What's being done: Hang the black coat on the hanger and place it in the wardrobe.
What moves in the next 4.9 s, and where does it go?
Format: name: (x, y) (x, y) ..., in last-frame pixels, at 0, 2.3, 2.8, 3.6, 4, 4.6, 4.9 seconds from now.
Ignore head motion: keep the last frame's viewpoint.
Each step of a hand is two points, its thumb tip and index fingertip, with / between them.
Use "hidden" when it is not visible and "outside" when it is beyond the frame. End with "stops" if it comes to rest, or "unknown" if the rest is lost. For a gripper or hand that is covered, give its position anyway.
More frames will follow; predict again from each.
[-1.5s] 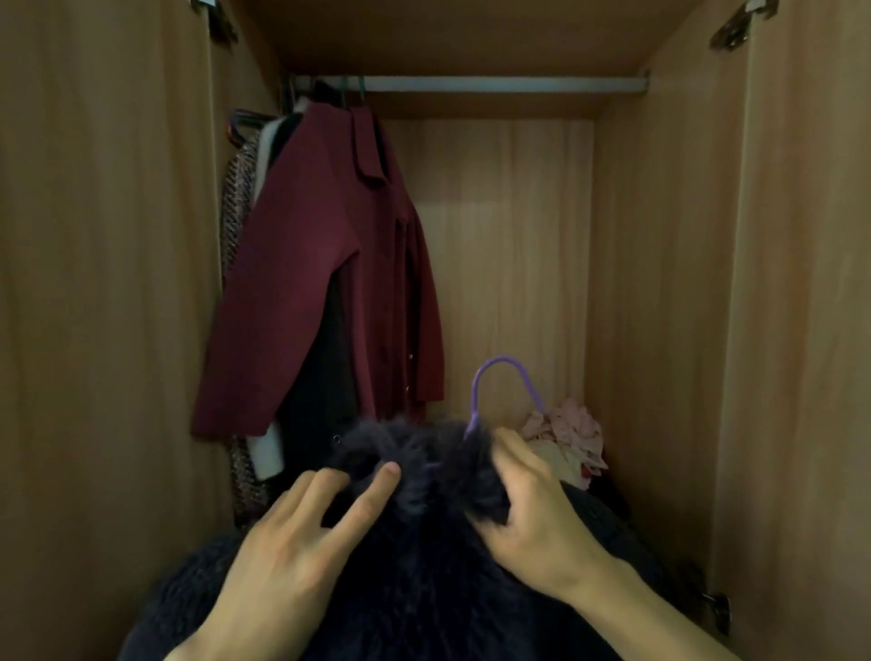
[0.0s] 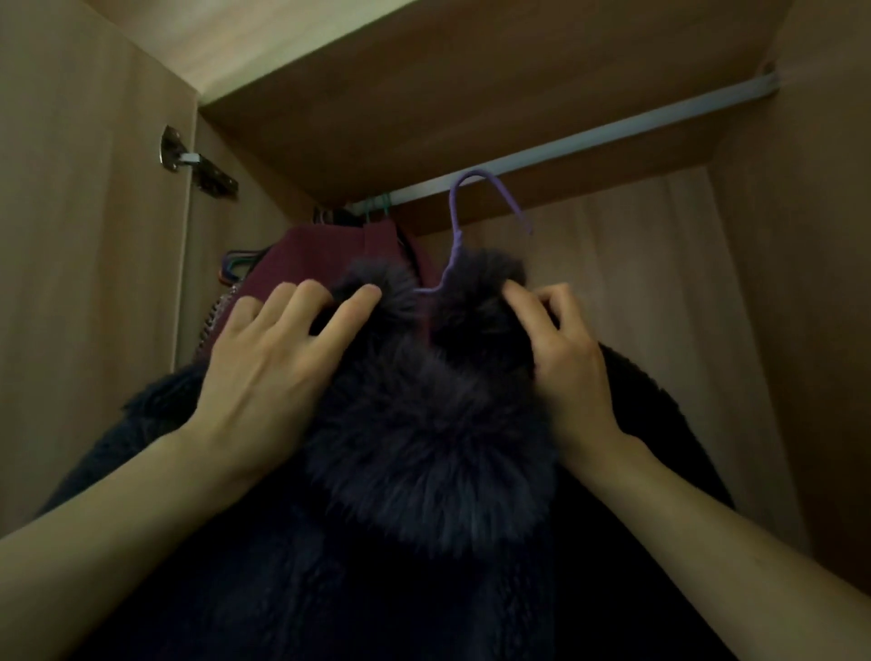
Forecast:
black fur-collared coat on purple hanger: (415, 532) (375, 342) (366, 360) (367, 392) (355, 411) (384, 416) (363, 422)
left hand: (336, 361)/(354, 282) (373, 224)/(380, 203) (381, 255)/(387, 233) (391, 344)/(405, 271) (370, 346)/(387, 275) (412, 383)/(393, 295) (375, 383)/(369, 299)

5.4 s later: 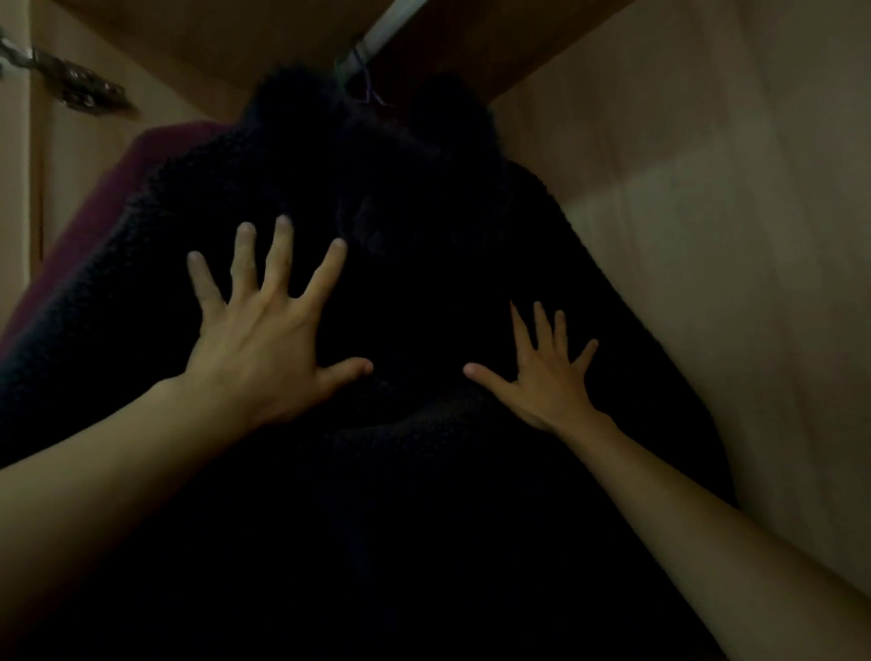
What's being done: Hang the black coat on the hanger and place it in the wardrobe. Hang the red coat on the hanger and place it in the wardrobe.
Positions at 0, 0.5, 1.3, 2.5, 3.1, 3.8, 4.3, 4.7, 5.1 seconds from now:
black fur-collared coat on purple hanger: (395, 416) (405, 421) (424, 438) (424, 438) (424, 438) hidden hidden hidden hidden
left hand: (374, 360)/(333, 231) (385, 371)/(344, 261) (270, 389)/(289, 248) unknown
right hand: (468, 366)/(513, 300) (490, 355)/(544, 291) (332, 381)/(466, 272) unknown

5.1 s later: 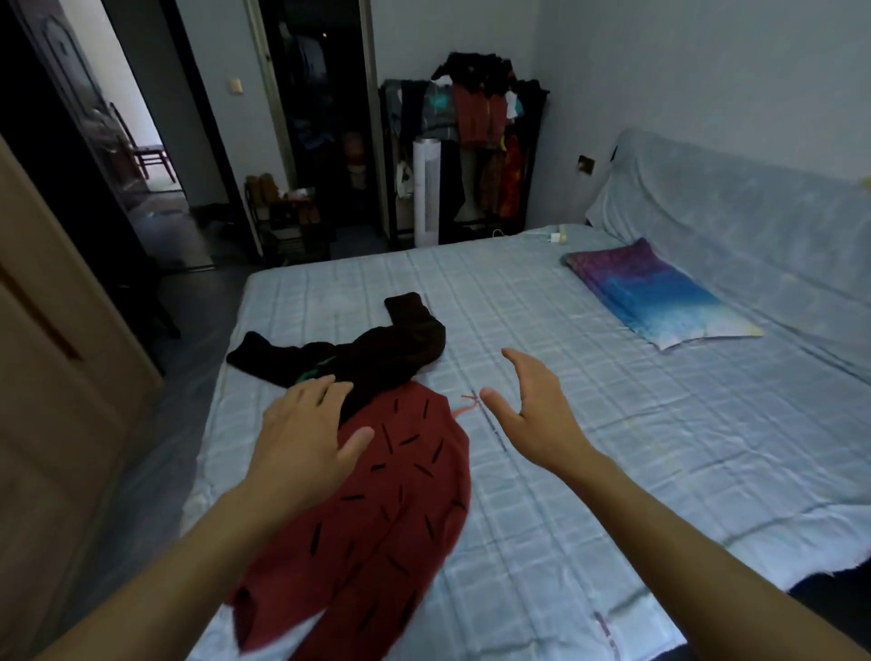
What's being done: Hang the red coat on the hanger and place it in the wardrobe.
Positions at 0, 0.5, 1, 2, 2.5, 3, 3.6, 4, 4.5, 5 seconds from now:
red black-patterned coat on orange hanger: (374, 518) (374, 518) (374, 518) (400, 502) (403, 462) (430, 400) (473, 284) (459, 287) (489, 288) (483, 351)
left hand: (372, 425)/(346, 386) (414, 406)/(395, 387) (422, 384)/(417, 366) (421, 410)/(427, 402) (423, 369)/(421, 368) (432, 309)/(430, 310) (432, 197)/(429, 194) (391, 174)/(390, 175) (426, 141)/(423, 148) (438, 178)/(430, 178)
right hand: (483, 388)/(506, 351) (484, 397)/(498, 371) (462, 381)/(476, 375) (452, 432)/(455, 431) (455, 396)/(459, 399) (484, 339)/(483, 343) (518, 215)/(532, 223) (541, 197)/(539, 203) (547, 150)/(534, 155) (501, 165)/(492, 183)

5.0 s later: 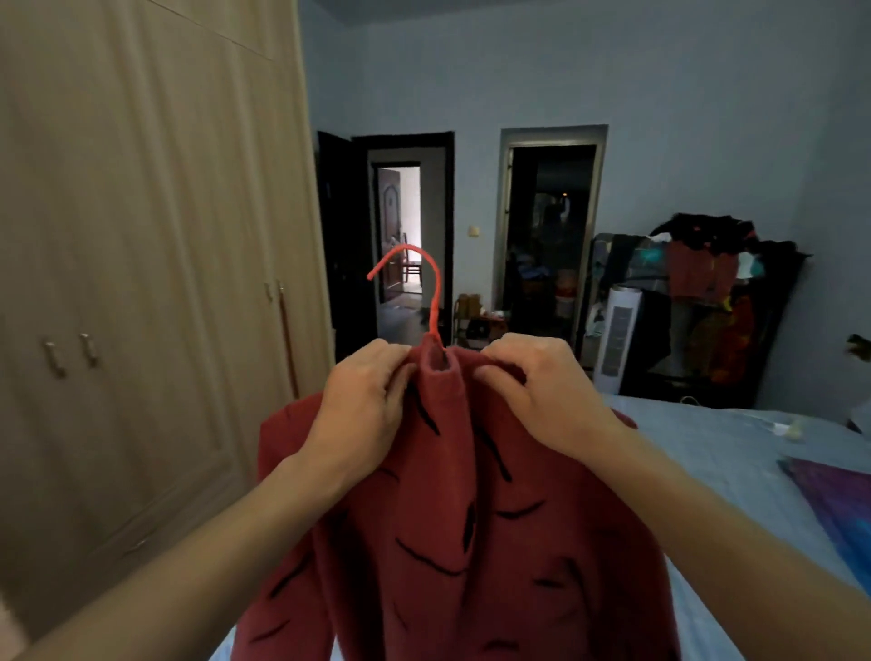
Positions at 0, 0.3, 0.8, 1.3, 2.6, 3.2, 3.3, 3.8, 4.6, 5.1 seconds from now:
red black-patterned coat on orange hanger: (456, 525) (377, 542) (122, 594) outside outside outside outside outside outside outside
left hand: (415, 363)/(423, 360) (333, 383)/(338, 382) (58, 413)/(94, 404) outside outside unknown
right hand: (476, 364)/(474, 375) (396, 368)/(384, 368) (155, 390)/(165, 415) outside outside outside outside outside outside outside

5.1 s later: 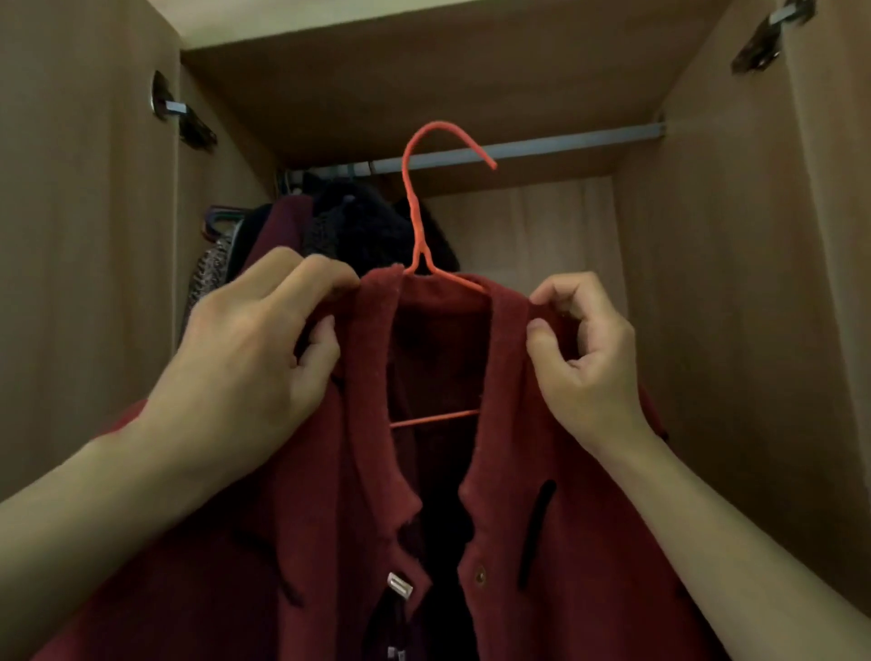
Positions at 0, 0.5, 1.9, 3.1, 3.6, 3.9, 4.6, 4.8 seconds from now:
red black-patterned coat on orange hanger: (422, 504) (513, 348) (444, 295) (457, 338) (451, 349) (436, 345) (417, 407) (417, 407)
left hand: (326, 315)/(351, 286) (447, 251)/(459, 242) (418, 213)/(416, 205) (448, 258)/(419, 229) (438, 260)/(408, 224) (422, 284)/(400, 249) (412, 290)/(381, 240) (408, 376)/(366, 320)
right hand: (532, 321)/(535, 307) (523, 261)/(522, 259) (445, 231)/(445, 224) (464, 253)/(467, 236) (468, 262)/(469, 246) (473, 272)/(482, 254) (506, 270)/(510, 227) (572, 347)/(566, 295)

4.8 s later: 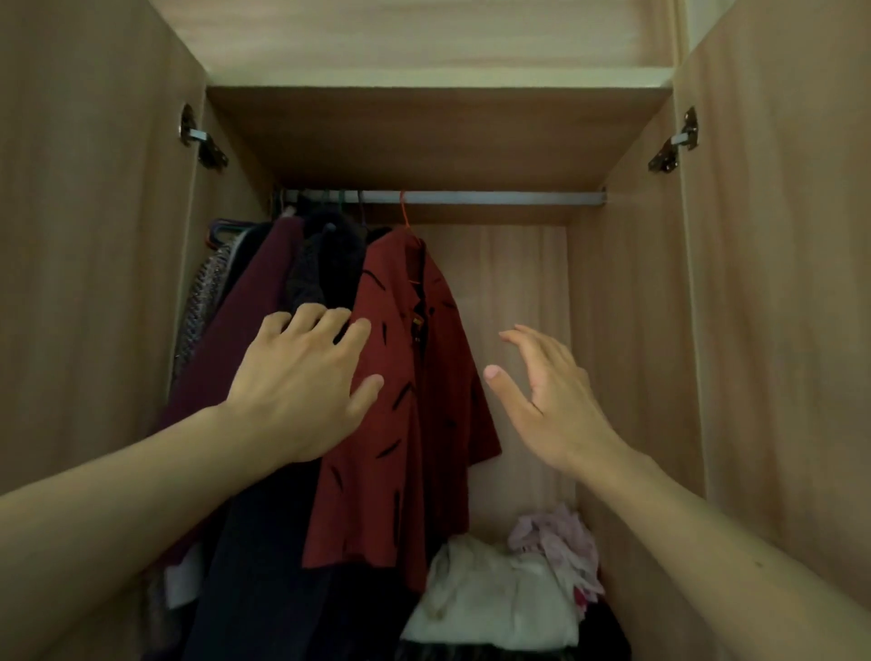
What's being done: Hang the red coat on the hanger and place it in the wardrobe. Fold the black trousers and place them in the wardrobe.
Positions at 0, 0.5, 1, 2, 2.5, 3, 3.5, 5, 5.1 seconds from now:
left hand: (381, 379)/(351, 335) outside/(399, 540) unknown
right hand: (493, 369)/(498, 331) outside/(709, 617) unknown

